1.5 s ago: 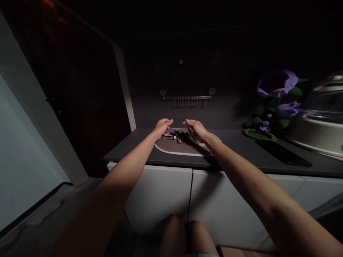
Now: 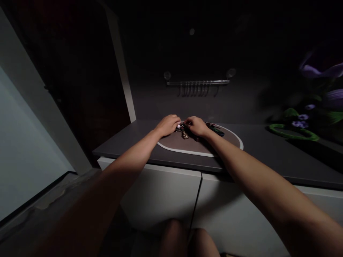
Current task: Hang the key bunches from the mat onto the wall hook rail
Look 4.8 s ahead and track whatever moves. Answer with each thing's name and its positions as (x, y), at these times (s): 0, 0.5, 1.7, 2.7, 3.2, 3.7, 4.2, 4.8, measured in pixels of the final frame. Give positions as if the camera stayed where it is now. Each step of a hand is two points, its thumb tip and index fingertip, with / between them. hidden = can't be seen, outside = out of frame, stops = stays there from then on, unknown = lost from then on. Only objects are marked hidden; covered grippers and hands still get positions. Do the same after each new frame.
key bunch with pink loop strap: (177, 128) (174, 124) (176, 125) (175, 99) (177, 103) stops
left hand: (180, 123)/(181, 125) (176, 114)/(178, 117) (176, 113)/(177, 117) (172, 114)/(172, 117) (171, 114)/(173, 117) (173, 115)/(175, 118) (176, 121)/(179, 120) (180, 124)/(180, 125)
right hand: (187, 125)/(183, 125) (185, 121)/(182, 117) (182, 114)/(184, 116) (185, 91)/(184, 91) (183, 94)/(182, 95) unknown

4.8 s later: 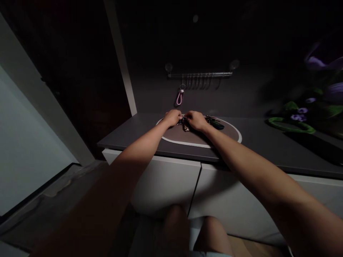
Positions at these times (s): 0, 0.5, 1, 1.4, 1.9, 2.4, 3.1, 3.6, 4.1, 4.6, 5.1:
small dark key bunch: (181, 120) (181, 120) (181, 118) (182, 116) (182, 114) (184, 113) (186, 95) stops
left hand: (181, 118)/(182, 118) (179, 117)/(180, 117) (181, 113)/(181, 114) (182, 111)/(181, 111) (183, 109)/(182, 110) (185, 109)/(184, 110) (180, 110)/(181, 113) (180, 110)/(181, 113) (179, 110)/(180, 113) (177, 110)/(178, 112) (178, 113)/(179, 113)
right hand: (187, 119)/(184, 117) (187, 119)/(184, 118) (187, 120)/(184, 118) (184, 115)/(182, 113) (185, 110)/(185, 111) (186, 110)/(187, 110) (189, 89)/(190, 90) unknown

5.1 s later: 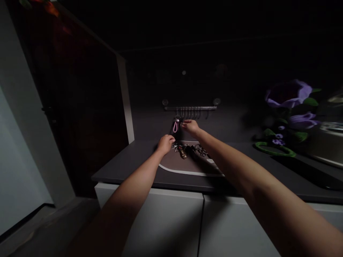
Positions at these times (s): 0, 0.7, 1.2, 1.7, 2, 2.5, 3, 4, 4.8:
key bunch with brass-brown fob: (182, 153) (182, 153) (182, 153) (182, 153) (181, 151) (178, 143) (180, 144) stops
left hand: (174, 140)/(175, 140) (174, 149)/(175, 147) (172, 147)/(172, 149) (170, 141)/(172, 143) (171, 137)/(171, 139) (171, 130)/(172, 135) (175, 131)/(175, 136) (177, 134)/(176, 134) (179, 133)/(178, 134)
right hand: (182, 124)/(183, 121) (184, 143)/(181, 141) (183, 143)/(180, 142) (183, 143)/(179, 142) (182, 142)/(179, 140) (180, 138)/(179, 137) (179, 139)/(179, 140) (185, 131)/(183, 131) (181, 135)/(181, 135)

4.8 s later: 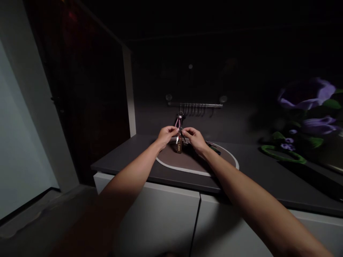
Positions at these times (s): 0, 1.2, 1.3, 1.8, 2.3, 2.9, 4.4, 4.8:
key bunch with brass-brown fob: (180, 143) (186, 123) stops
left hand: (180, 130)/(179, 130) (174, 133)/(175, 137) (174, 133)/(175, 136) (173, 133)/(174, 136) (173, 133)/(174, 136) (173, 138)/(175, 137) (175, 137)/(177, 139) (179, 136)/(180, 138)
right hand: (182, 131)/(182, 132) (191, 110)/(189, 112) (190, 111)/(188, 112) (189, 114)/(188, 115) (189, 114)/(187, 117) (187, 128)/(186, 126) (184, 141)/(182, 139) (181, 140)/(180, 138)

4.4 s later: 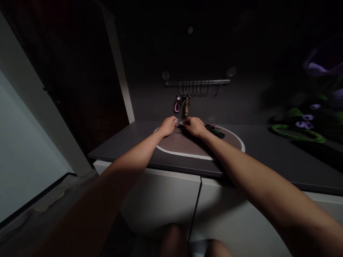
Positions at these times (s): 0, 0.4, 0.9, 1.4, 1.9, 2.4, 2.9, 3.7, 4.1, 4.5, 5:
small silver key bunch: (180, 124) (181, 123) (180, 123) (182, 123) (187, 119) (193, 104) (193, 95) (192, 99) stops
right hand: (185, 125)/(183, 123) (182, 124)/(181, 121) (184, 119)/(183, 119) (185, 116)/(184, 116) (189, 115)/(186, 114) (196, 100)/(193, 100) (195, 88)/(193, 88) (196, 92)/(194, 92) (197, 94)/(196, 93) (196, 98)/(195, 98) (190, 122)/(188, 120)

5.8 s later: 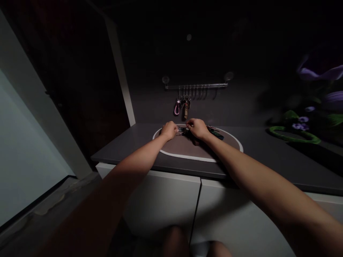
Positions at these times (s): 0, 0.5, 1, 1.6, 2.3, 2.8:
key bunch with dark and silver keys: (182, 131) (183, 128) (182, 123) (182, 123) (185, 122) (190, 119)
left hand: (177, 130)/(178, 131) (177, 125)/(179, 125) (176, 119)/(180, 119) (177, 118)/(180, 118) (179, 120)/(182, 119) (186, 122)/(186, 121)

